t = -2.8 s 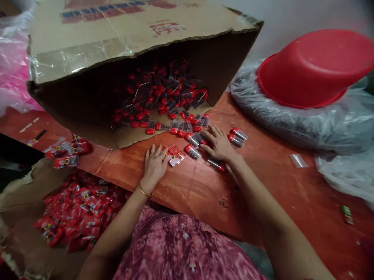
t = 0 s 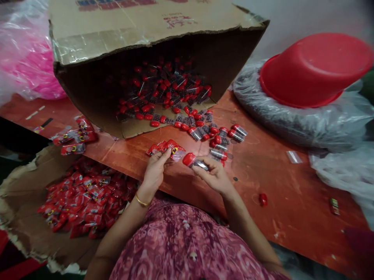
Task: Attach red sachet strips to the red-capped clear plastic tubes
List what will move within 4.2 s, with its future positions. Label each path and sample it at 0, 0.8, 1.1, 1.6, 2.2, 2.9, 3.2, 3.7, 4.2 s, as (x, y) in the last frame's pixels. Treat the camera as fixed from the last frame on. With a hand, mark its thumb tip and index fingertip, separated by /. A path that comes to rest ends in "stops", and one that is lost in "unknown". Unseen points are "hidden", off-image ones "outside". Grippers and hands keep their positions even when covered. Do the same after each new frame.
red-capped clear tube: (196, 162) (192, 155) (197, 158) (209, 161) (217, 163) (201, 172) (200, 171) (196, 164) (190, 160)
red printed sachet sleeve: (175, 152) (190, 139) (194, 154) (198, 171) (201, 170) (194, 154) (194, 154) (188, 151) (182, 150)
left hand: (173, 148)/(172, 154) (188, 158)/(183, 155) (177, 144)/(175, 143) (202, 179)/(201, 165) (205, 164)/(203, 167) (196, 148)/(191, 154) (198, 153)/(193, 157) (195, 156)/(187, 156) (194, 153)/(193, 156)
right hand: (193, 168)/(191, 166) (191, 156)/(189, 158) (195, 160)/(194, 159) (211, 161)/(209, 166) (223, 161)/(217, 166) (205, 171)/(200, 175) (204, 170)/(199, 174) (203, 164)/(198, 166) (196, 161)/(191, 162)

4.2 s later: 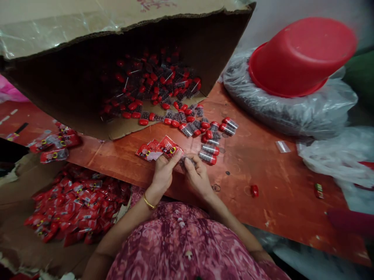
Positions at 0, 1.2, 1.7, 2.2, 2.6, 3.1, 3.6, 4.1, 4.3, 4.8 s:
red-capped clear tube: (180, 159) (139, 161) hidden hidden hidden hidden hidden hidden hidden hidden
red printed sachet sleeve: (171, 149) (133, 157) hidden hidden hidden hidden hidden hidden hidden hidden
red printed sachet sleeve: hidden hidden hidden hidden (159, 150) (165, 148) (172, 156) (178, 157) stops
left hand: (183, 152)/(182, 154) (147, 152)/(149, 154) unknown
right hand: (186, 160)/(182, 161) (183, 163)/(181, 180) unknown

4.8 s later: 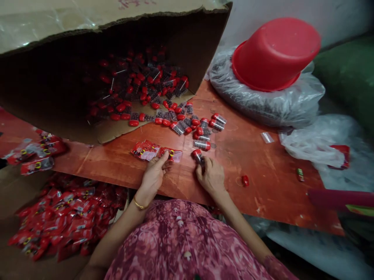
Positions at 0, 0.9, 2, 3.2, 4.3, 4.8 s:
red-capped clear tube: (199, 158) (189, 170) (171, 159) (163, 160) hidden hidden
red printed sachet sleeve: (170, 155) (174, 161) (167, 149) (160, 155) hidden hidden
left hand: (170, 151)/(167, 157) (176, 157)/(175, 160) (173, 153)/(179, 155) (167, 156)/(170, 160) (111, 172)/(105, 165) (145, 151)/(145, 148)
right hand: (200, 163)/(202, 158) (194, 174)/(191, 177) (176, 164)/(171, 172) (167, 169)/(166, 174) (174, 155)/(171, 152) (172, 154)/(170, 151)

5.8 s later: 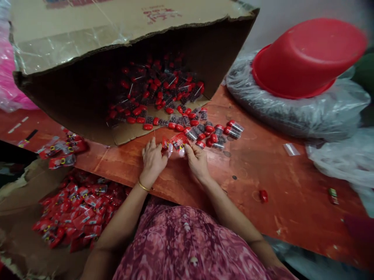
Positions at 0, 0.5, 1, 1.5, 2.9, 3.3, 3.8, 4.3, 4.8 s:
red-capped clear tube: (199, 145) (199, 145) (199, 145) (197, 150) (195, 172) (190, 164) (185, 163) (182, 165) (177, 164)
red printed sachet sleeve: (179, 145) (176, 154) (174, 156) (172, 153) (179, 160) (174, 158) (174, 156) (175, 155) (171, 156)
left hand: (167, 150)/(163, 145) (173, 155)/(173, 155) (179, 156)/(177, 160) (172, 151)/(170, 155) (189, 162)/(184, 161) (187, 160)/(183, 161) (185, 160)/(183, 157) (188, 161)/(187, 160) (178, 158)/(182, 160)
right hand: (185, 144)/(188, 156) (179, 153)/(177, 162) (182, 155)/(183, 167) (197, 153)/(199, 154) (194, 173)/(192, 173) (188, 169)/(187, 172) (183, 166)/(181, 166) (181, 170)/(179, 165) (178, 173)/(178, 173)

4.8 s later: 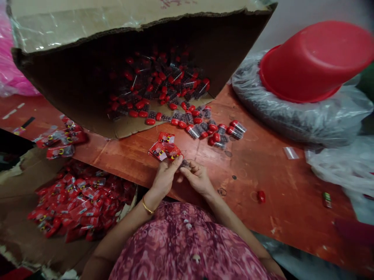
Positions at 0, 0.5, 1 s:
left hand: (182, 155)/(185, 156) (185, 160)/(187, 164) (66, 177)/(87, 173)
right hand: (181, 169)/(180, 170) (175, 168)/(181, 171) (215, 142)/(223, 134)

